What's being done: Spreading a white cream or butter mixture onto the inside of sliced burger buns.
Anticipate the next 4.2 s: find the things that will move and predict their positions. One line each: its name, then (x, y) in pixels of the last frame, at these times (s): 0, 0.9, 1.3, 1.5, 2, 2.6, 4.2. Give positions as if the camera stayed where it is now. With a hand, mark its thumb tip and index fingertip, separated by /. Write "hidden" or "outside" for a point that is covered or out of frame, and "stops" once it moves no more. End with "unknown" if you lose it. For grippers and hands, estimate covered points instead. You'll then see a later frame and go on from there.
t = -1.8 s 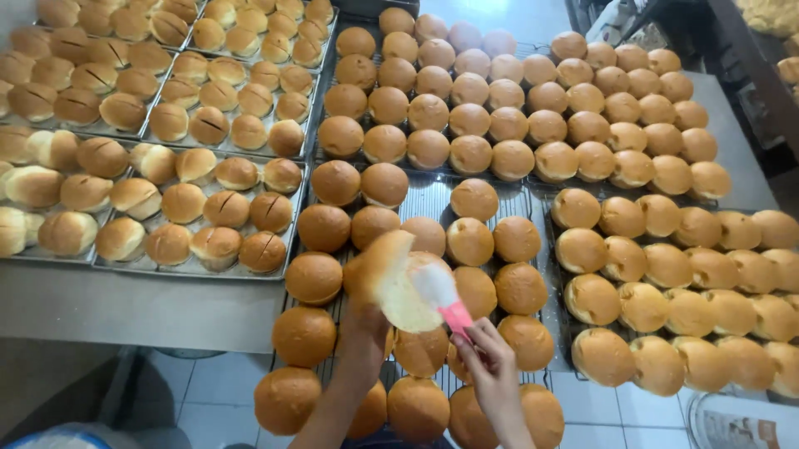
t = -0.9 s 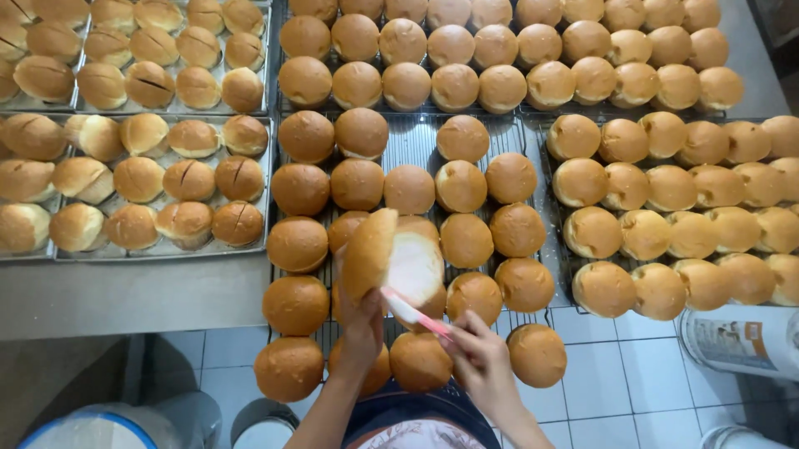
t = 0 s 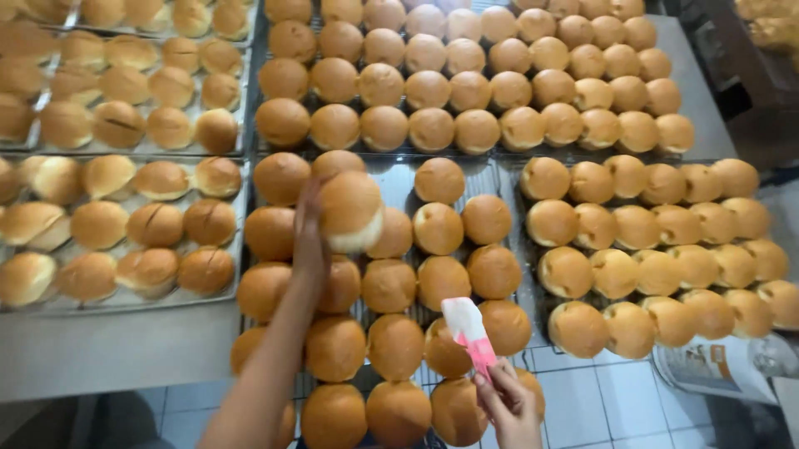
pink spatula: (472, 337) (460, 351) (464, 305) (443, 292) (407, 336) (391, 339) (521, 334)
sliced burger bun: (351, 211) (384, 169) stops
sliced burger bun: (439, 181) (439, 181) (409, 221) (396, 298) (347, 357) (356, 335) (447, 164)
left hand: (347, 195)/(332, 178) (447, 194)/(426, 147) (442, 218)/(415, 176) (389, 303)/(366, 251) (319, 364)/(313, 304) (328, 365)/(312, 313) (445, 146)/(438, 134)
right hand: (476, 384)/(469, 380) (468, 393)/(463, 388) (465, 349)/(455, 337) (449, 338)/(434, 323) (438, 372)/(431, 348) (437, 371)/(422, 350) (514, 376)/(510, 363)

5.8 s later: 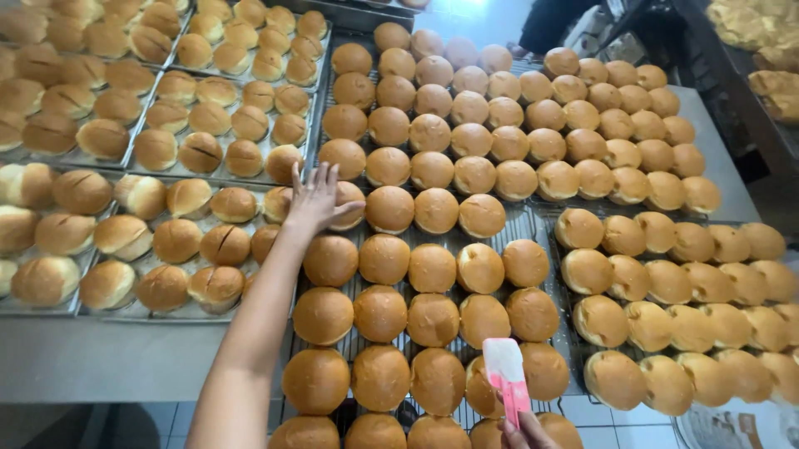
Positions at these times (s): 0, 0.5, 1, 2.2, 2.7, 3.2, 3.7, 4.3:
pink spatula: hidden hidden (500, 369) (438, 322) (404, 371) (407, 396) (441, 356) (407, 374)
sliced burger bun: (383, 259) (383, 259) (383, 259) (389, 314) (379, 332) (380, 343) (371, 338) (365, 309)
left hand: (363, 210)/(335, 166) (386, 213)/(364, 171) (349, 279)/(321, 212) (355, 324)/(359, 290) (346, 361)/(352, 325) (345, 381)/(335, 335) (334, 377)/(329, 326) (319, 318)/(321, 282)

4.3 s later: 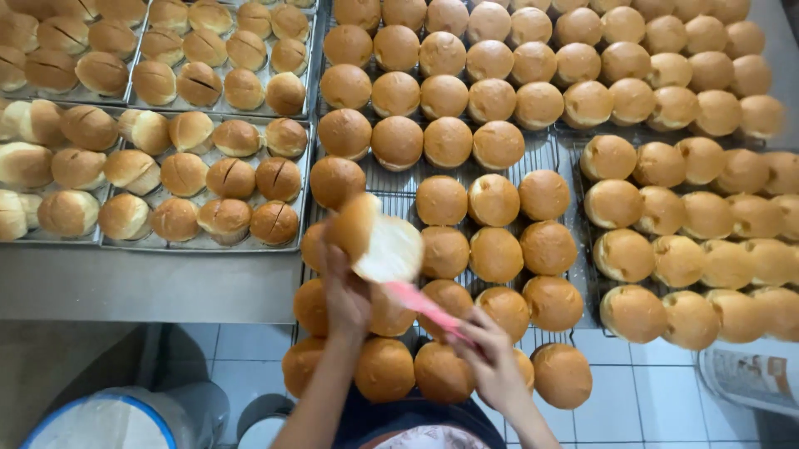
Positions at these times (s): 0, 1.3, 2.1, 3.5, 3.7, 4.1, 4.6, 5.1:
pink spatula: (422, 307) (491, 285) (447, 269) (460, 297) (417, 319) (417, 320) (492, 284) (520, 286)
sliced burger bun: (375, 241) (392, 188) stops
sliced burger bun: (393, 241) (393, 241) (382, 242) (424, 296) (405, 283) (405, 283) (360, 250) (402, 243)
left hand: (329, 250)/(333, 217) (349, 177)/(322, 138) (383, 249)/(349, 214) (386, 341)/(372, 278) (372, 327)/(360, 279) (371, 325)/(358, 277) (335, 245)/(331, 221) (415, 225)/(402, 200)
right hand: (458, 336)/(454, 320) (497, 331)/(491, 322) (454, 314)/(447, 301) (475, 339)/(469, 324) (471, 348)/(458, 325) (457, 348)/(451, 333) (491, 334)/(486, 322) (516, 327)/(509, 304)

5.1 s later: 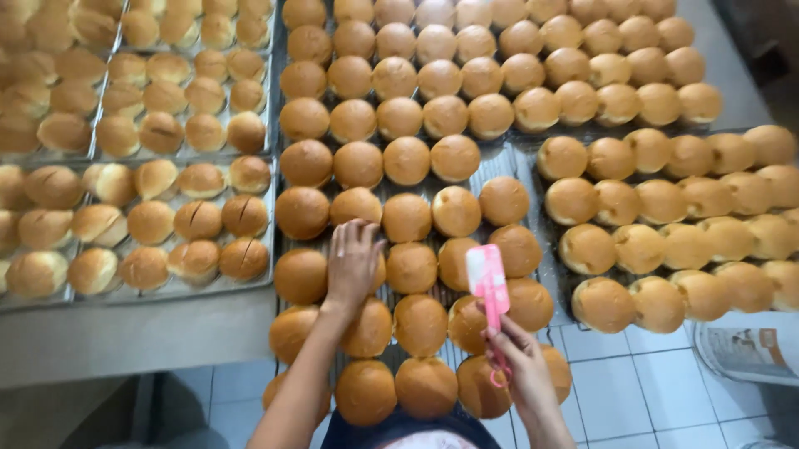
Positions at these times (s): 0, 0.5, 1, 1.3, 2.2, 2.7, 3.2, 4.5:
pink spatula: (492, 293) (460, 304) (431, 267) (442, 285) (421, 315) (415, 340) (491, 310) (384, 299)
sliced burger bun: (407, 217) (407, 201) (391, 267) (381, 276) (396, 299) (386, 292) (377, 212) (421, 260)
dented sliced burger bun: (456, 211) (456, 211) (456, 211) (456, 211) (456, 211) (456, 211) (456, 211) (347, 323)
left hand: (386, 245)/(371, 223) (420, 223)/(396, 179) (365, 309)/(329, 257) (355, 323)/(340, 265) (374, 340)/(365, 282) (372, 316)/(349, 273) (414, 208)/(380, 187) (356, 361)/(342, 321)
right hand: (492, 333)/(484, 311) (465, 342)/(461, 324) (440, 312)/(432, 301) (461, 319)/(455, 298) (463, 351)/(441, 313) (461, 364)/(446, 343) (504, 349)/(500, 344) (406, 340)/(397, 342)

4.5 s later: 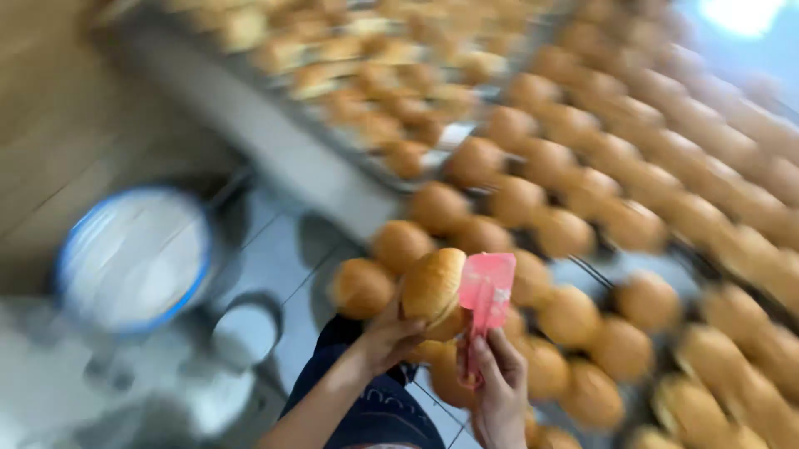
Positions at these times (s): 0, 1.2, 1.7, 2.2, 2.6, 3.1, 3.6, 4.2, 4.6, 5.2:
pink spatula: (484, 294) (177, 352) (148, 358) (140, 370) (108, 372) (316, 343) (446, 422) (522, 447) outside outside
dented sliced burger bun: (433, 288) hidden hidden outside (87, 419) (280, 318) (405, 382) (470, 367) (541, 296) (604, 326)
right hand: (477, 341)/(465, 336) (189, 357)/(190, 355) (166, 346)/(166, 346) (149, 359)/(154, 351) (138, 369)/(134, 364) (346, 381)/(336, 370) outside/(462, 448) outside outside outside

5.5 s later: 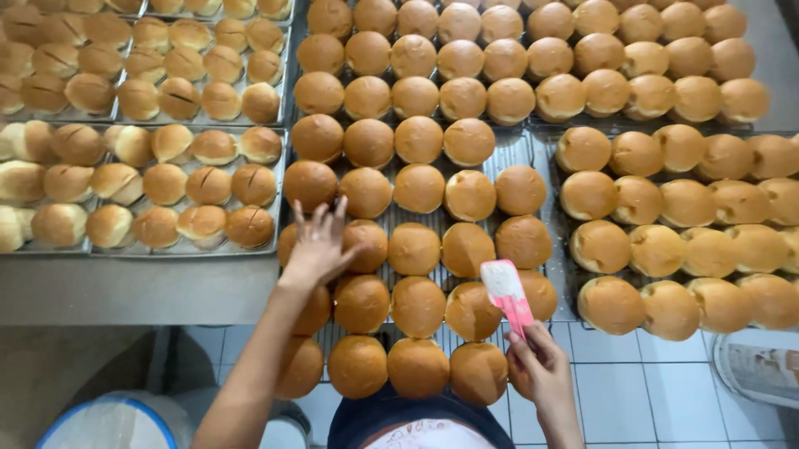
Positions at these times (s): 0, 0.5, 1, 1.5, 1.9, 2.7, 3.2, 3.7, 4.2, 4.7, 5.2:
pink spatula: (509, 297) (397, 260) (412, 287) (397, 299) (457, 275) (467, 272) (363, 270) (389, 290) (394, 293) (368, 328) (392, 304)
sliced burger bun: (363, 246) (337, 256) (354, 282) (351, 281) (306, 254) (328, 239) stops
sliced burger bun: (361, 303) (361, 303) (361, 303) (361, 303) (361, 303) (361, 303) (331, 295) (341, 286) (347, 292) (344, 287) (337, 288)
left hand: (371, 248)/(353, 209) (300, 263)/(309, 231) (318, 311)/(331, 268) (323, 315)/(323, 269) (304, 250)/(296, 231) (358, 304)/(327, 250) (310, 297)/(296, 264) (323, 319)/(312, 274) (330, 326)/(316, 281) (325, 313)/(317, 283) (317, 314)/(305, 282)
right hand: (512, 337)/(506, 335) (408, 309)/(402, 296) (430, 318)/(430, 305) (426, 333)/(417, 323) (461, 319)/(454, 316) (470, 313)/(463, 297) (374, 316)/(364, 312) (417, 319)/(409, 297) (420, 326)/(411, 314) (406, 346)/(395, 329) (413, 341)/(405, 325)

